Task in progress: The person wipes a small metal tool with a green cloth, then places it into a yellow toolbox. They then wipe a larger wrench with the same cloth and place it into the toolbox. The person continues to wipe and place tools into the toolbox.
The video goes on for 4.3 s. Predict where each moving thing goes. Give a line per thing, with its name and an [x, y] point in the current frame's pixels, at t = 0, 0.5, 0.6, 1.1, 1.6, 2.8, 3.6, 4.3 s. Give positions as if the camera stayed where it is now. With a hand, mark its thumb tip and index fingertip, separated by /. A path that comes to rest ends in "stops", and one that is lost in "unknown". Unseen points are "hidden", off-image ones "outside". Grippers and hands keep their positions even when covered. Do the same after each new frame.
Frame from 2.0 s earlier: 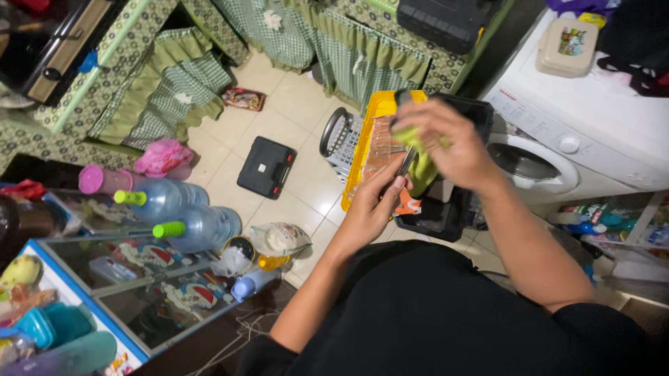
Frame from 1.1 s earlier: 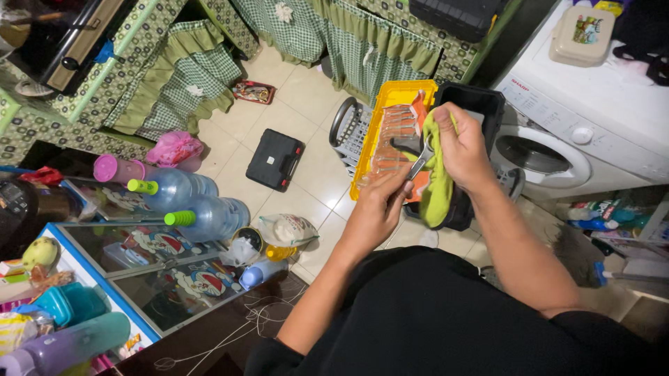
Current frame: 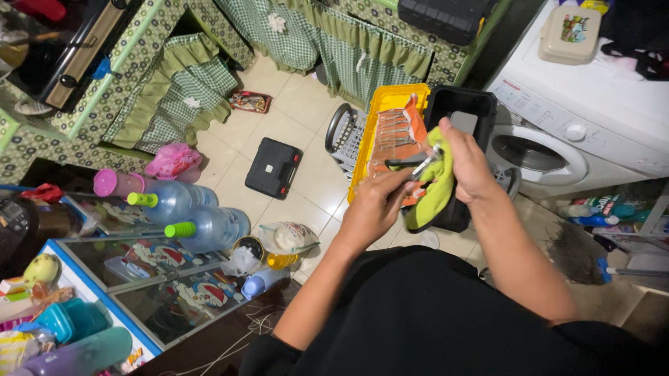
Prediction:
silver combination wrench: [417, 171] [424, 159] [424, 153] [376, 146] [372, 167] [401, 138] [386, 140] [397, 138]
lime green and gray cloth: [434, 183] [444, 171] [433, 173] [419, 142] [383, 159] [384, 163] [389, 156] [391, 147]
left hand: [415, 187]/[413, 172] [420, 171]/[429, 166] [417, 169]/[431, 166] [374, 159]/[387, 157] [367, 180]/[370, 174] [351, 172]/[380, 174] [368, 176]/[378, 188] [383, 178]/[392, 192]
right hand: [445, 123]/[433, 147] [459, 135]/[444, 137] [461, 135]/[439, 137] [429, 110]/[421, 112] [387, 128]/[382, 128] [384, 182]/[375, 176] [395, 146]/[387, 144] [393, 164]/[392, 164]

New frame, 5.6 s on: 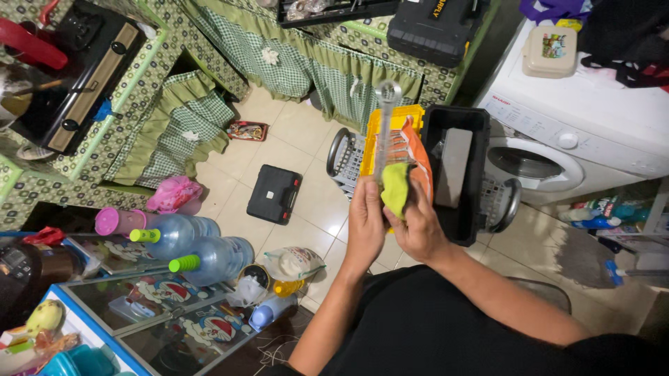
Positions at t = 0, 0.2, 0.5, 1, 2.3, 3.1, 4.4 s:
silver combination wrench: [383, 141] [381, 139] [393, 164] [407, 158] [406, 160] [404, 163] [387, 176]
lime green and gray cloth: [396, 187] [368, 174] [410, 146] [418, 147] [417, 151] [419, 163] [406, 192]
left hand: [373, 184]/[388, 192] [367, 186]/[381, 187] [379, 190]/[384, 202] [386, 190]/[390, 202] [396, 195]/[394, 228] [392, 196]/[402, 205] [359, 186]/[383, 189]
right hand: [388, 200]/[394, 183] [389, 203]/[382, 183] [416, 132]/[420, 119] [453, 114]/[428, 111] [418, 142]/[420, 139] [414, 136]/[423, 134] [415, 158]/[408, 141]

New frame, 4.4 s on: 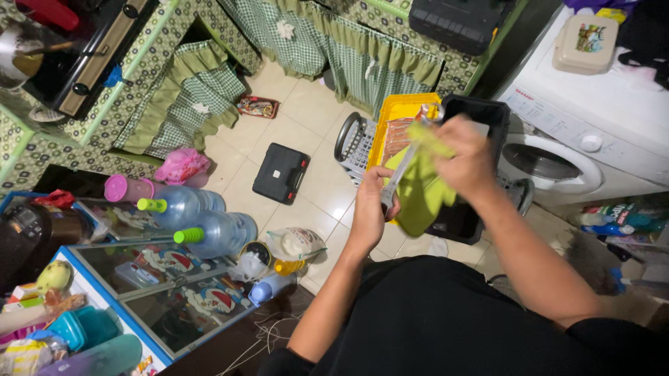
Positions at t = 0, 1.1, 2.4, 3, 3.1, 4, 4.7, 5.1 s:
silver combination wrench: [403, 165] [370, 152] [437, 172] [444, 181] [447, 180] [430, 186] [409, 202] [413, 199]
lime green and gray cloth: [421, 183] [441, 160] [438, 186] [444, 173] [457, 172] [456, 190] [431, 198] [421, 193]
left hand: [373, 174]/[398, 179] [375, 170]/[386, 180] [428, 192]/[425, 188] [438, 197]/[437, 190] [442, 196]/[442, 194] [421, 202]/[432, 216] [407, 214]/[408, 218] [412, 211]/[410, 214]
right hand: [434, 147]/[429, 128] [441, 153]/[441, 150] [455, 147]/[451, 143] [470, 140]/[462, 146] [479, 136]/[467, 139] [462, 160]/[459, 161] [432, 164]/[425, 160] [430, 168]/[430, 165]

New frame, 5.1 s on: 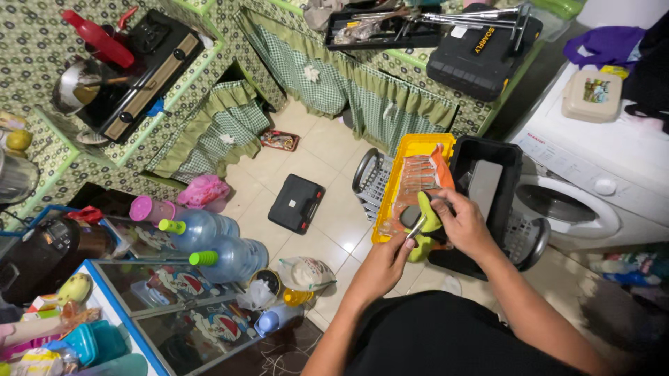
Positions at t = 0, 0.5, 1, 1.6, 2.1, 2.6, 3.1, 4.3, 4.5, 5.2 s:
silver combination wrench: [414, 229] [415, 236] [461, 240] [492, 238] [516, 235] [527, 236] [514, 242] [403, 226] [407, 218] [426, 187]
lime green and gray cloth: [423, 225] [438, 224] [477, 261] [531, 231] [538, 241] [536, 234] [538, 236] [438, 220] [464, 208] [396, 213]
left hand: [413, 240]/[412, 244] [409, 242]/[420, 258] [455, 254]/[463, 271] [498, 254]/[495, 234] [522, 251]/[520, 230] [527, 247]/[531, 237] [497, 233]/[516, 226] [389, 239]/[387, 239] [389, 228]/[390, 234] [380, 207]/[401, 211]
right hand: [432, 202]/[432, 199] [437, 218]/[437, 202] [487, 219]/[481, 213] [533, 220]/[547, 209] [541, 228]/[536, 209] [544, 224]/[541, 209] [544, 211]/[541, 195] [438, 193]/[438, 197] [520, 161]/[508, 168] [410, 218]/[404, 203]

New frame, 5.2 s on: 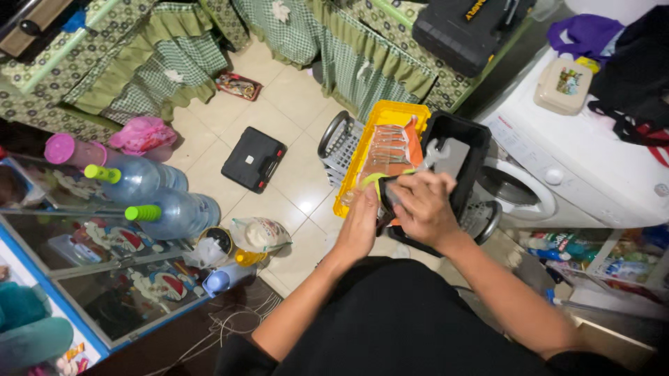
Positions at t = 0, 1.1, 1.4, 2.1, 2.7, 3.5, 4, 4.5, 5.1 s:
silver combination wrench: [420, 170] [370, 171] [366, 166] [400, 159] [397, 215] [408, 203] [406, 206] [411, 209] [429, 215]
lime green and gray cloth: [383, 194] [395, 240] [413, 209] [386, 187] [411, 205] [435, 190] [407, 192] [451, 185] [436, 184]
left hand: [370, 188]/[387, 193] [371, 178]/[385, 185] [364, 176]/[378, 185] [387, 199]/[388, 203] [393, 225]/[391, 232] [399, 216]/[403, 232] [402, 219]/[406, 229] [409, 225]/[418, 228] [426, 226]/[430, 227]
right hand: [397, 201]/[393, 185] [397, 224]/[386, 208] [418, 199]/[412, 184] [401, 175]/[399, 172] [429, 176]/[424, 192] [444, 177]/[446, 169] [419, 179]/[420, 175] [481, 162]/[473, 155] [460, 158]/[450, 164]

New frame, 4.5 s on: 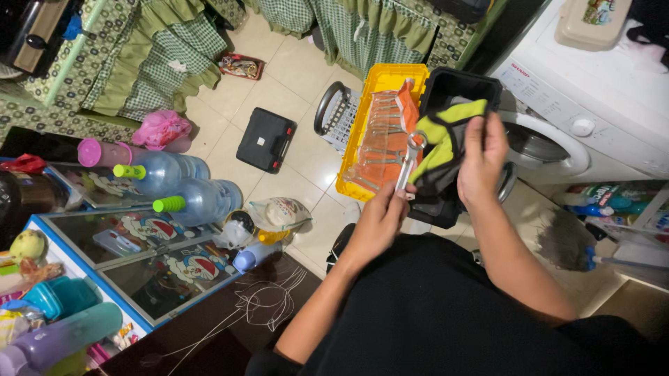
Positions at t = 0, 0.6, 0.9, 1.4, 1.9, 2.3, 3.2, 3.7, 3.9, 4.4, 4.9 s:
silver combination wrench: [403, 175] [421, 180] [418, 177] [419, 173] [424, 170] [398, 170] [386, 176] [391, 173] [378, 185] [392, 171] [395, 171]
lime green and gray cloth: [444, 144] [430, 145] [427, 142] [440, 145] [453, 130] [415, 147] [395, 149] [413, 143] [392, 165] [414, 153] [422, 154]
left hand: [402, 193]/[412, 194] [417, 192]/[424, 192] [409, 197]/[420, 194] [399, 193]/[405, 204] [401, 190]/[403, 192] [374, 175]/[385, 188] [379, 176]/[381, 190] [398, 187]/[388, 189] [389, 189]/[383, 184] [391, 194]/[384, 190] [394, 197]/[385, 194]
right hand: [476, 115]/[467, 107] [453, 112]/[443, 120] [446, 123]/[444, 129] [454, 123]/[461, 123] [459, 123]/[470, 122] [414, 142]/[420, 138] [400, 151]/[404, 147] [416, 148]/[422, 139] [402, 151]/[406, 145] [416, 134]/[419, 128] [424, 129]/[432, 123]

